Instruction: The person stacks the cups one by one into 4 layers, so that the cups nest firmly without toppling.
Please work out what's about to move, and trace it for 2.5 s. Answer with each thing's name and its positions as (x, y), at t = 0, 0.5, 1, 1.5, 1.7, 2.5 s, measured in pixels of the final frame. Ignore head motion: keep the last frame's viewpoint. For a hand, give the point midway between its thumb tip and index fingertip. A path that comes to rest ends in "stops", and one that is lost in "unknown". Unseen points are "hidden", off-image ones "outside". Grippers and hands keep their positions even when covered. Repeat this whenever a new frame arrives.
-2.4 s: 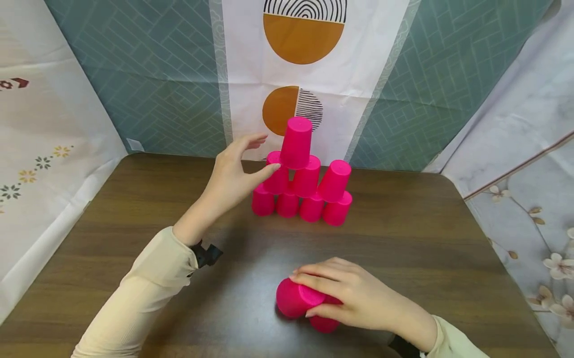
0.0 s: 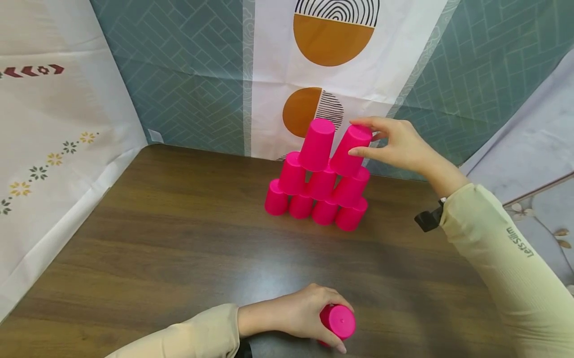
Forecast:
pink plastic cup: (337, 324) (335, 325) (337, 302) (342, 184) (355, 161) (364, 102)
left hand: (347, 335) (343, 334) (347, 303) (353, 174) (367, 144) (360, 95)
right hand: (350, 136) (353, 139) (374, 149) (369, 167) (362, 172) (359, 113)

